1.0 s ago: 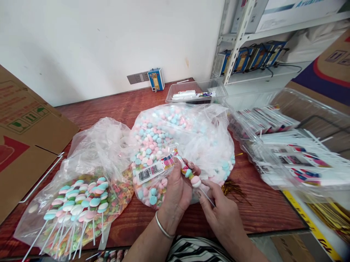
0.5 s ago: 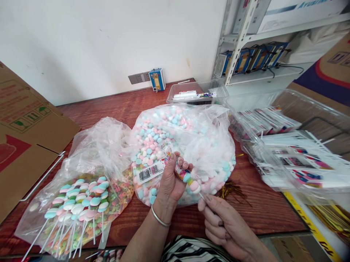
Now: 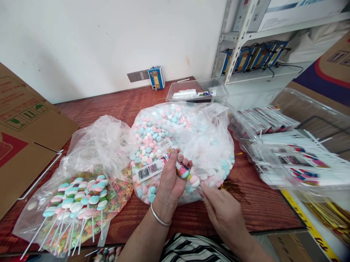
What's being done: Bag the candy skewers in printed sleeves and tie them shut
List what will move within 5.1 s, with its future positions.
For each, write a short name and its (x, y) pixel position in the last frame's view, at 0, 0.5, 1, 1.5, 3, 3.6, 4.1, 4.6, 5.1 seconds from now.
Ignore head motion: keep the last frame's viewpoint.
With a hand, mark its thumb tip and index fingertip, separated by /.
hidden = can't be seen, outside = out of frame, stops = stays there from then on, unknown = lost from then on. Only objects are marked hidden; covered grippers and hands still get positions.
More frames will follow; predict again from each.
pastel candy skewer: (184, 172) (188, 171) (185, 172) (188, 170) (186, 171) (188, 171) (186, 172) (187, 172) (192, 166)
clear printed sleeve: (174, 159) (181, 161) (178, 158) (181, 163) (175, 162) (179, 162) (174, 160) (177, 159) (186, 159)
left hand: (176, 150)/(179, 151) (186, 158)/(190, 160) (181, 154)/(189, 155) (179, 150)/(180, 147) (178, 152)/(181, 151) (180, 155)/(187, 157) (180, 153)/(181, 161) (174, 153)/(183, 160) (198, 167)/(195, 158)
right hand: (205, 196)/(199, 185) (204, 189)/(197, 181) (203, 194)/(198, 207) (204, 190)/(199, 199) (204, 193)/(200, 195) (205, 192)/(201, 196) (206, 194)/(204, 203) (204, 190)/(205, 204) (210, 183)/(205, 193)

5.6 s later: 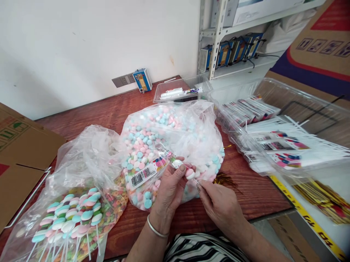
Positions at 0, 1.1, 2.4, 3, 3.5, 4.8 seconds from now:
pastel candy skewer: (182, 167) (183, 172) (178, 174) (176, 164) (179, 162) (180, 177)
clear printed sleeve: (173, 160) (176, 161) (171, 169) (171, 160) (175, 158) (177, 172)
left hand: (186, 166)/(184, 158) (178, 159)/(183, 159) (171, 156)/(174, 163) (180, 161)/(182, 159) (189, 167)/(196, 169) (194, 193)/(189, 190)
right hand: (200, 187)/(198, 191) (194, 187)/(195, 197) (189, 178)/(192, 187) (190, 180)/(186, 182) (193, 177)/(190, 181) (192, 189)/(194, 202)

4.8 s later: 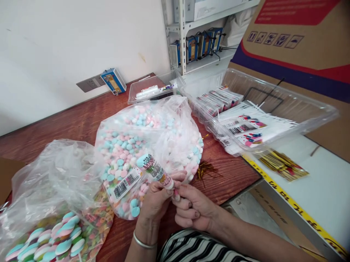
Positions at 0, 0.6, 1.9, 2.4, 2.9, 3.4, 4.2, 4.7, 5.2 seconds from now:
pastel candy skewer: (162, 177) (157, 179) (190, 164) (180, 160) (182, 160) (182, 160) (186, 182) outside hidden
clear printed sleeve: (157, 172) (155, 176) (192, 162) (181, 157) (185, 157) (184, 155) (185, 181) outside hidden
gold twist tie: hidden hidden (176, 170) (177, 174) (177, 175) (176, 170) (189, 182) hidden hidden
left hand: (176, 189)/(172, 187) (164, 189)/(165, 189) (177, 181)/(180, 173) (175, 173)/(176, 173) (175, 178)/(177, 170) (174, 174)/(178, 169) (175, 200)/(186, 182) outside outside/(127, 256)
right hand: (173, 186)/(178, 197) (217, 184)/(212, 181) (181, 177)/(182, 179) (182, 176)/(181, 181) (182, 177)/(182, 183) (177, 174)/(178, 178) (186, 189)/(190, 193) (146, 197)/(147, 199) (140, 167)/(137, 164)

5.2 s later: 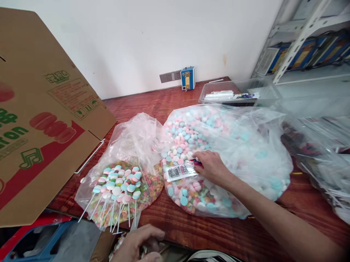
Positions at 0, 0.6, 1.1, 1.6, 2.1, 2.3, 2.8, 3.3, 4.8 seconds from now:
clear printed sleeve: (183, 170) (192, 166) (226, 182) (230, 187) (228, 186) (227, 185) (226, 185) (185, 210) (186, 170)
left hand: (168, 252)/(171, 232) (208, 177)/(219, 170) (231, 182)/(225, 174) (233, 182)/(224, 190) (234, 182)/(225, 184) (226, 178)/(220, 177) (219, 177)/(214, 176) (175, 200)/(176, 203) (182, 162)/(180, 168)
right hand: (197, 164)/(194, 159) (212, 162)/(205, 165) (247, 186)/(241, 185) (249, 190)/(243, 200) (251, 186)/(257, 204) (265, 189)/(256, 199) (246, 201)/(239, 187) (208, 188)/(201, 185) (265, 222)/(251, 209)

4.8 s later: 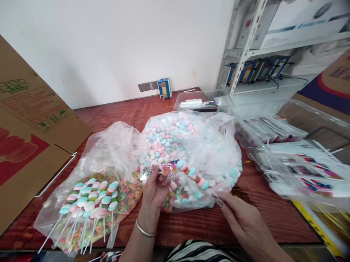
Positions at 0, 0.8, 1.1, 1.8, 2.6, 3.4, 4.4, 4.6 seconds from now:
clear printed sleeve: (161, 172) (161, 173) (162, 172) (170, 170) (173, 170) (175, 168) (178, 166) (178, 169)
pastel candy skewer: (194, 175) (198, 184) (197, 186) (191, 188) (191, 186) (191, 183) stops
left hand: (157, 165)/(156, 170) (166, 165)/(166, 172) (170, 168)/(167, 171) (175, 163)/(175, 163) (178, 164)/(181, 164) (181, 166)/(188, 167) (182, 166)/(190, 171) (183, 166)/(191, 172)
right hand: (222, 203)/(213, 196) (230, 210)/(221, 203) (234, 212)/(224, 204) (215, 211)/(208, 220) (215, 205)/(213, 220) (212, 200)/(210, 216) (208, 201)/(205, 214) (209, 203)/(206, 209)

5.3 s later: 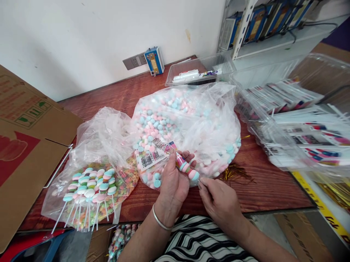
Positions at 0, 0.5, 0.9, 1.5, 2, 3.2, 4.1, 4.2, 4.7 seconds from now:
clear printed sleeve: (170, 152) (172, 151) (173, 154) (177, 153) (176, 150) (175, 149) (171, 149) (171, 150) (175, 150)
pastel candy skewer: (185, 167) (187, 163) (184, 166) (185, 164) (185, 163) (184, 159) (181, 159) (182, 160) (184, 161)
left hand: (173, 149)/(180, 153) (179, 152)/(187, 154) (172, 145)/(173, 143) (181, 146)/(185, 149) (174, 142)/(179, 144) (177, 143)/(183, 146) (173, 140)/(175, 138) (171, 140)/(176, 139) (175, 142)/(183, 145)
right hand: (201, 185)/(198, 187) (202, 175)/(203, 184) (200, 180)/(200, 187) (197, 176)/(198, 186) (198, 177)/(197, 186) (201, 180)/(198, 179) (200, 178)/(199, 176) (201, 179)/(200, 179) (199, 176)/(202, 187)

